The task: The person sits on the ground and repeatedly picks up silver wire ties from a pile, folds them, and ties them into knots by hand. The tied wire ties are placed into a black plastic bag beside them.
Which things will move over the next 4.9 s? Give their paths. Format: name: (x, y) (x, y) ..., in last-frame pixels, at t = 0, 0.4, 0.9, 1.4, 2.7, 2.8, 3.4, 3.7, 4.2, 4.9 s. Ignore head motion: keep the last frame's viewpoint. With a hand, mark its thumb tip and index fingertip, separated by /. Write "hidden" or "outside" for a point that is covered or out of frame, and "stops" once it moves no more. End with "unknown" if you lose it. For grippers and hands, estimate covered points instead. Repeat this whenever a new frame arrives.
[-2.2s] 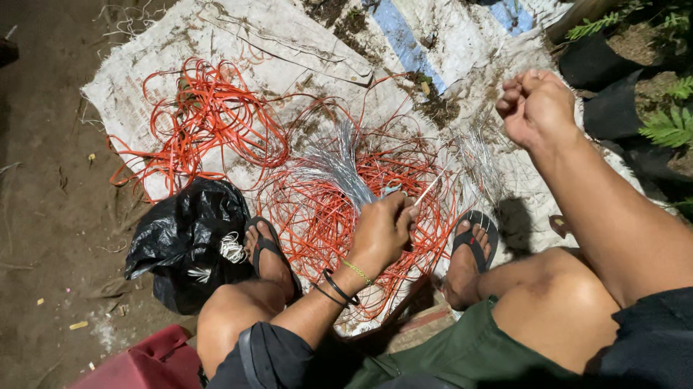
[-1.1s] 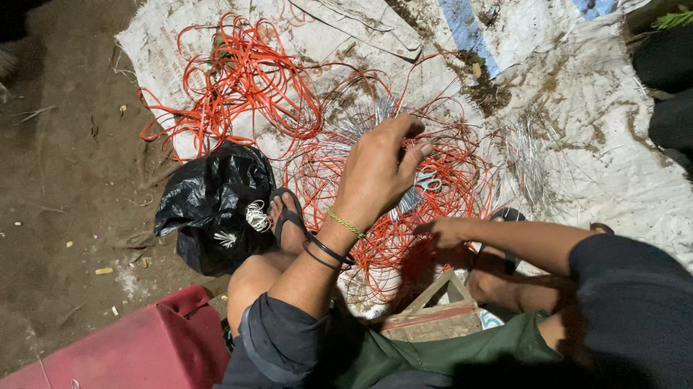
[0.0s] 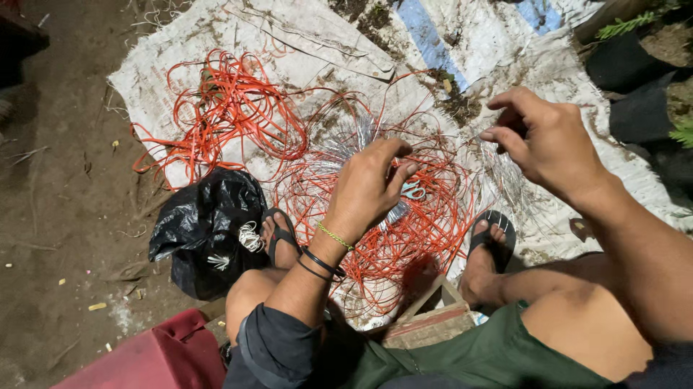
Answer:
silver wire tie: (460, 146) (439, 170) (419, 182) (411, 172) (410, 166) (414, 169) (423, 165) (414, 157) (403, 147) (409, 163)
left hand: (414, 164)/(406, 151) (435, 173)/(440, 175) (417, 178)/(415, 182) (414, 176)/(407, 178) (408, 169)/(409, 172) (411, 170)/(411, 174) (414, 165)/(419, 171) (409, 158)/(410, 161) (396, 144)/(397, 152) (406, 163)/(407, 170)
right hand: (486, 130)/(491, 108) (460, 169)/(449, 148) (441, 183)/(423, 179) (445, 178)/(416, 168) (438, 180)/(415, 164) (431, 180)/(422, 162) (443, 158)/(445, 145) (438, 148)/(439, 135) (433, 159)/(445, 106) (425, 169)/(422, 158)

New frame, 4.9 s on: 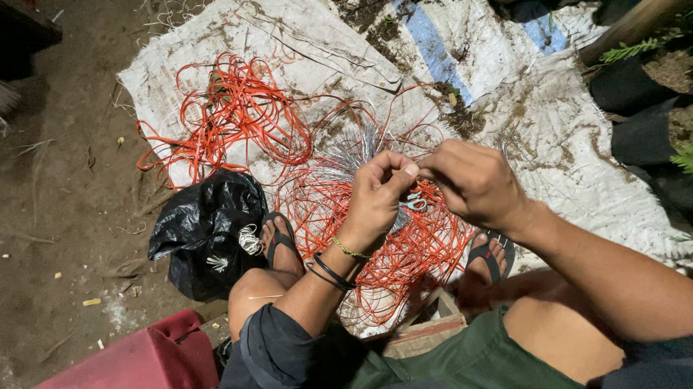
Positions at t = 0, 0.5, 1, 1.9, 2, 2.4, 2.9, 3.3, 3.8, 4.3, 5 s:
silver wire tie: (417, 169) (415, 171) (414, 176) (412, 168) (411, 168) (416, 173) (421, 171) (427, 172) (463, 182) hidden hidden
left hand: (414, 168)/(414, 175) (413, 170)/(412, 178) (415, 176)/(414, 184) (416, 177)/(416, 184) (411, 170)/(413, 177) (413, 176)/(418, 182) (424, 174)/(422, 157) (428, 171)/(426, 174) (446, 213)/(433, 214) (416, 202)/(402, 172) (394, 166)/(382, 145)
right hand: (432, 174)/(430, 163) (433, 184)/(424, 163) (424, 180)/(427, 180) (423, 177)/(426, 189) (425, 188)/(425, 171) (437, 181)/(429, 170) (433, 165)/(433, 164) (433, 163)/(436, 162) (512, 97)/(518, 99) (545, 97)/(549, 102) (379, 212)/(377, 208)

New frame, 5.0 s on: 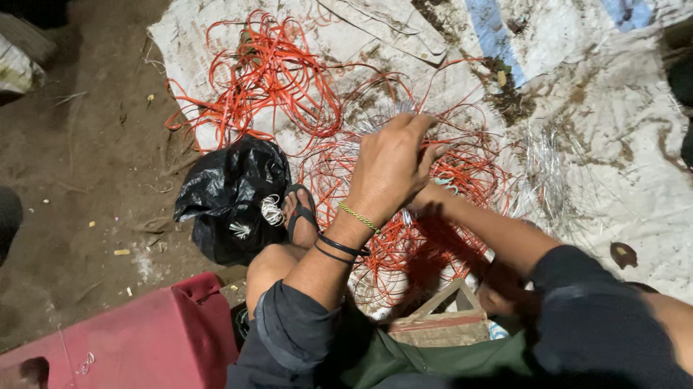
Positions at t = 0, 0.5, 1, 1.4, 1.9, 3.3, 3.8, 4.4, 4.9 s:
silver wire tie: hidden hidden (448, 160) (485, 178) (468, 153) (442, 134) (441, 132) (471, 144) (464, 138)
left hand: (442, 147)/(431, 122) (429, 136)/(418, 111) (444, 160)/(444, 155) (476, 178)/(476, 178) (464, 161)/(459, 149) (433, 147)/(437, 127) (443, 134)/(444, 144) (460, 140)/(459, 145) (452, 137)/(454, 142)
right hand: (409, 192)/(407, 188) (372, 195)/(369, 192) (487, 175)/(459, 163) (511, 197)/(499, 177) (495, 165)/(477, 143) (458, 151)/(443, 129) (472, 155)/(445, 127) (505, 145)/(502, 114) (492, 129)/(495, 96)

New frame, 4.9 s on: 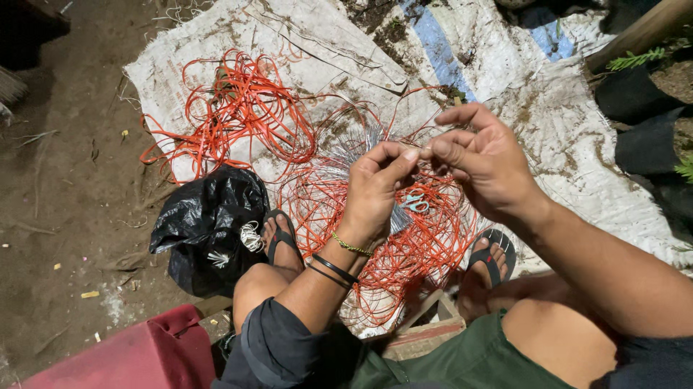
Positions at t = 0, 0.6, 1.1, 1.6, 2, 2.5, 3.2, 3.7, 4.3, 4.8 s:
silver wire tie: (419, 152) (409, 157) (403, 165) (405, 168) (401, 166) (407, 171) (408, 170) (410, 149) (422, 158) (450, 167)
left hand: (410, 152)/(412, 157) (406, 158)/(406, 164) (409, 166)/(411, 174) (409, 169)/(409, 179) (404, 168)/(405, 176) (411, 174)/(413, 181) (412, 172)/(412, 181) (420, 168)/(407, 146) (434, 173)/(427, 183) (418, 187)/(404, 186)
right hand: (440, 142)/(440, 115) (429, 162)/(420, 148) (421, 161)/(424, 158) (429, 173)/(420, 160) (422, 179)/(426, 156) (426, 176)/(428, 175) (432, 177)/(419, 168) (428, 156)/(427, 158) (442, 148)/(443, 150) (518, 103)/(525, 105)

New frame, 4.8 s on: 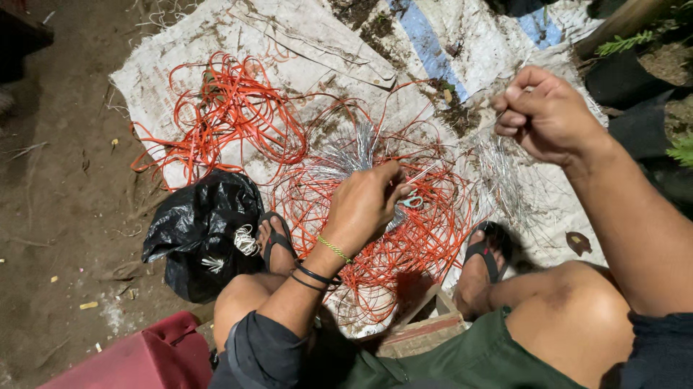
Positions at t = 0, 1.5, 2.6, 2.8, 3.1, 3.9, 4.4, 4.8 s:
left hand: (409, 183)/(395, 182) (393, 183)/(380, 166) (381, 174)/(364, 158) (376, 179)/(363, 159) (376, 182)/(367, 161) (398, 184)/(384, 167) (398, 147)/(386, 139) (416, 137)/(413, 137)
right hand: (510, 90)/(517, 92) (393, 240)/(380, 231) (394, 215)/(395, 216) (434, 249)/(396, 229) (411, 195)/(403, 189) (396, 191)/(391, 185) (443, 93)/(452, 76) (417, 115)/(429, 90)

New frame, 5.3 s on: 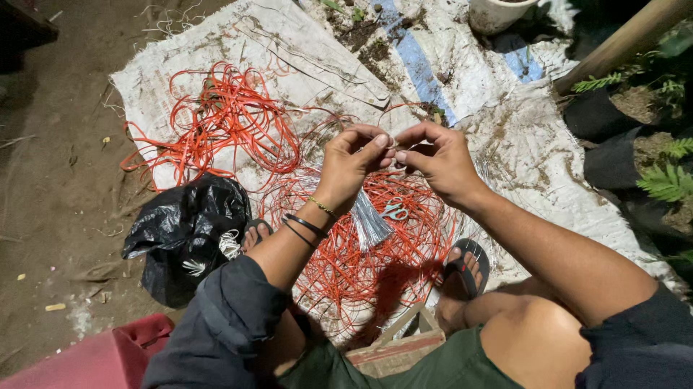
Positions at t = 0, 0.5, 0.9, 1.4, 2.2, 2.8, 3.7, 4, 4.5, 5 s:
silver wire tie: (391, 145) (389, 167) (384, 179) (377, 169) (455, 120) (368, 161) (394, 161) (406, 156) (406, 149) (399, 151)
left hand: (381, 138)/(384, 135) (386, 167)/(388, 166) (381, 180)/(378, 181) (380, 175)/(379, 171) (303, 133)/(295, 103) (373, 174)/(364, 162) (387, 160)/(388, 163) (400, 154)/(401, 158) (401, 152)/(400, 159) (394, 155)/(392, 164)
right hand: (400, 154)/(399, 146) (410, 172)/(393, 170) (397, 188)/(386, 178) (395, 177)/(381, 162) (479, 120)/(471, 102) (391, 173)/(371, 155) (399, 162)/(401, 142) (427, 154)/(424, 131) (424, 146)/(422, 132) (406, 164)/(409, 146)

